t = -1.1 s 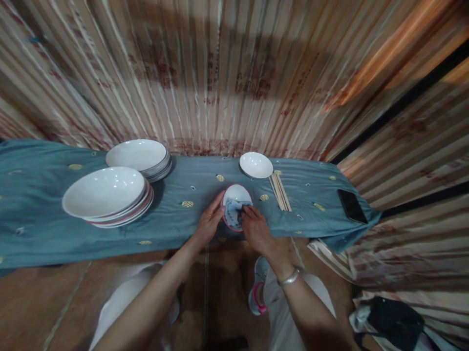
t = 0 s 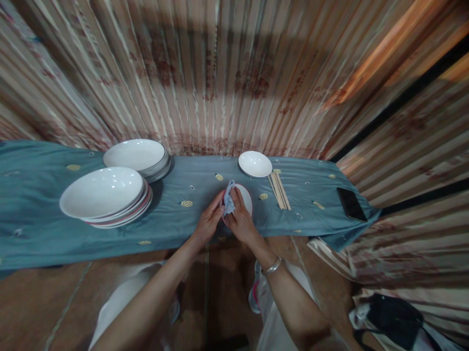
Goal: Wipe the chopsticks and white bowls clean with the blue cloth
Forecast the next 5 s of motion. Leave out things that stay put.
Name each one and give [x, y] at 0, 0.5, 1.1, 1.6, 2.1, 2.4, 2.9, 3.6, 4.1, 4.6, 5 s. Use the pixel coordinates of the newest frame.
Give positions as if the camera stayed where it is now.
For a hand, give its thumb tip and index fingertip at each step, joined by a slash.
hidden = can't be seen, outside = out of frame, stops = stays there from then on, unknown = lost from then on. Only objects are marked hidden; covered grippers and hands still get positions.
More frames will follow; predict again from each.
blue cloth: [229, 198] [230, 195] [231, 210] [231, 223] [227, 209] [228, 201] [234, 203] [233, 215] [232, 222] [231, 210] [231, 206]
right hand: [229, 212]/[231, 187] [231, 208]/[233, 186] [239, 216]/[232, 205] [235, 223]/[223, 218] [229, 208]/[224, 202] [233, 199]/[227, 197] [242, 200]/[239, 201] [240, 219]/[238, 217] [233, 223]/[226, 216] [231, 215]/[224, 201] [231, 213]/[225, 197]

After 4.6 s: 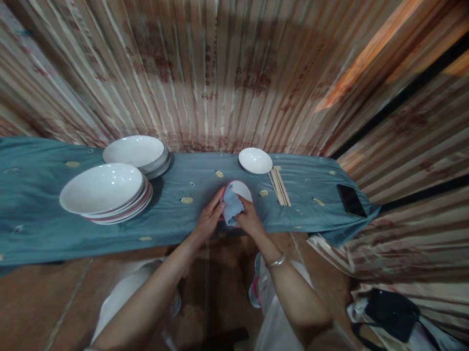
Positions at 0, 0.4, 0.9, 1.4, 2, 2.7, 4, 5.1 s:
blue cloth: [232, 206] [231, 202] [224, 216] [229, 196] [236, 201] [234, 220] [232, 205] [230, 216]
right hand: [231, 211]/[224, 197] [231, 209]/[225, 193] [229, 214]/[222, 208] [234, 200]/[227, 192] [246, 200]/[237, 197] [235, 220]/[230, 217] [241, 206]/[234, 204] [228, 215]/[225, 213]

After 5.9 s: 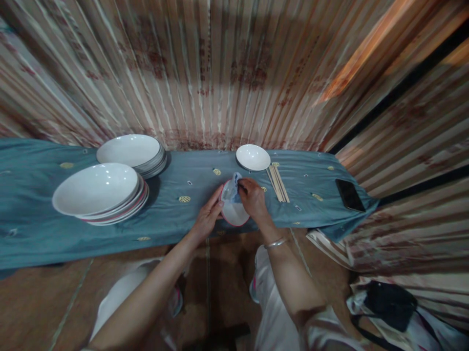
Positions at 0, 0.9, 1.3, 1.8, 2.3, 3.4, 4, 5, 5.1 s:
blue cloth: [233, 189] [243, 224] [230, 228] [224, 215] [228, 198] [231, 213] [228, 203] [233, 206] [233, 210]
right hand: [241, 188]/[235, 185] [245, 218]/[239, 216] [232, 222]/[228, 219] [225, 208]/[223, 206] [228, 192]/[225, 193] [235, 212]/[230, 209] [229, 203]/[224, 201] [242, 207]/[235, 206] [239, 211]/[232, 209]

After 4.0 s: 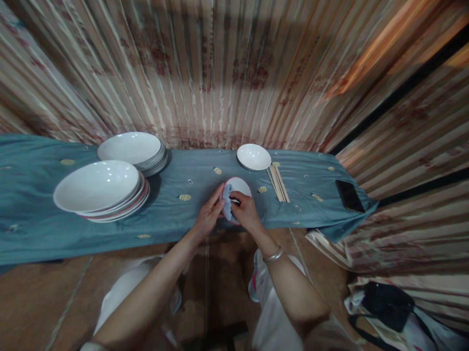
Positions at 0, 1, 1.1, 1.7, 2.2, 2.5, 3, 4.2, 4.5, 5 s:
blue cloth: [228, 202] [233, 205] [233, 209] [228, 203] [230, 203] [230, 209] [233, 220] [230, 224] [229, 205] [229, 208]
right hand: [229, 202]/[224, 200] [242, 206]/[235, 205] [239, 210]/[232, 208] [231, 207]/[222, 198] [235, 207]/[230, 198] [234, 213]/[227, 209] [235, 219]/[228, 217] [234, 218]/[227, 217] [232, 202]/[227, 201] [229, 208]/[224, 211]

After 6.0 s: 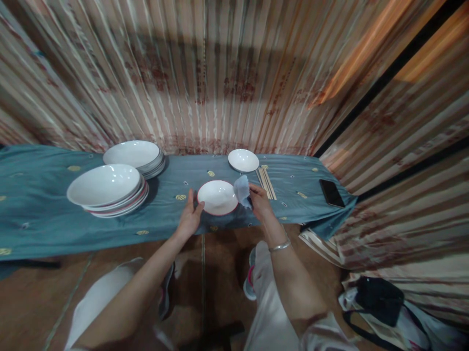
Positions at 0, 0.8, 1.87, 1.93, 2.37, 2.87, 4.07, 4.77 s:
small white bowl with red markings: [218, 198] [217, 195] [218, 192] [217, 193] [212, 192] [208, 193] stops
blue cloth: [243, 191] [246, 191] [215, 186] [216, 185] [224, 181] hidden [202, 204] [201, 197]
left hand: [205, 201]/[195, 188] [221, 210]/[226, 211] [211, 190]/[213, 191] [211, 190]/[213, 191] [203, 188]/[207, 191] [195, 189]/[203, 185] [187, 189]/[198, 185] [195, 194]/[201, 187]
right hand: [243, 189]/[241, 189] [246, 188]/[243, 189] [219, 187]/[217, 173] [221, 185]/[219, 172] [230, 179]/[223, 174] unknown

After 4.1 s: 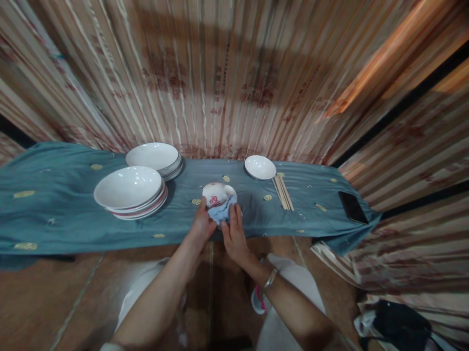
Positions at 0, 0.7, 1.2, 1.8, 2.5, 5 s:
small white bowl with red markings: [220, 198] [223, 197] [223, 199] [222, 199] [231, 197] [234, 197]
blue cloth: [221, 211] [221, 204] [218, 206] [229, 215] hidden [231, 193]
left hand: [206, 194]/[216, 190] [213, 200]/[219, 193] [212, 203]/[217, 196] [209, 199]/[218, 192] [219, 197]/[222, 195] [220, 195]/[224, 193]
right hand: [223, 223]/[230, 205] [221, 214]/[217, 197] [221, 218]/[212, 204] [232, 223]/[237, 205] unknown

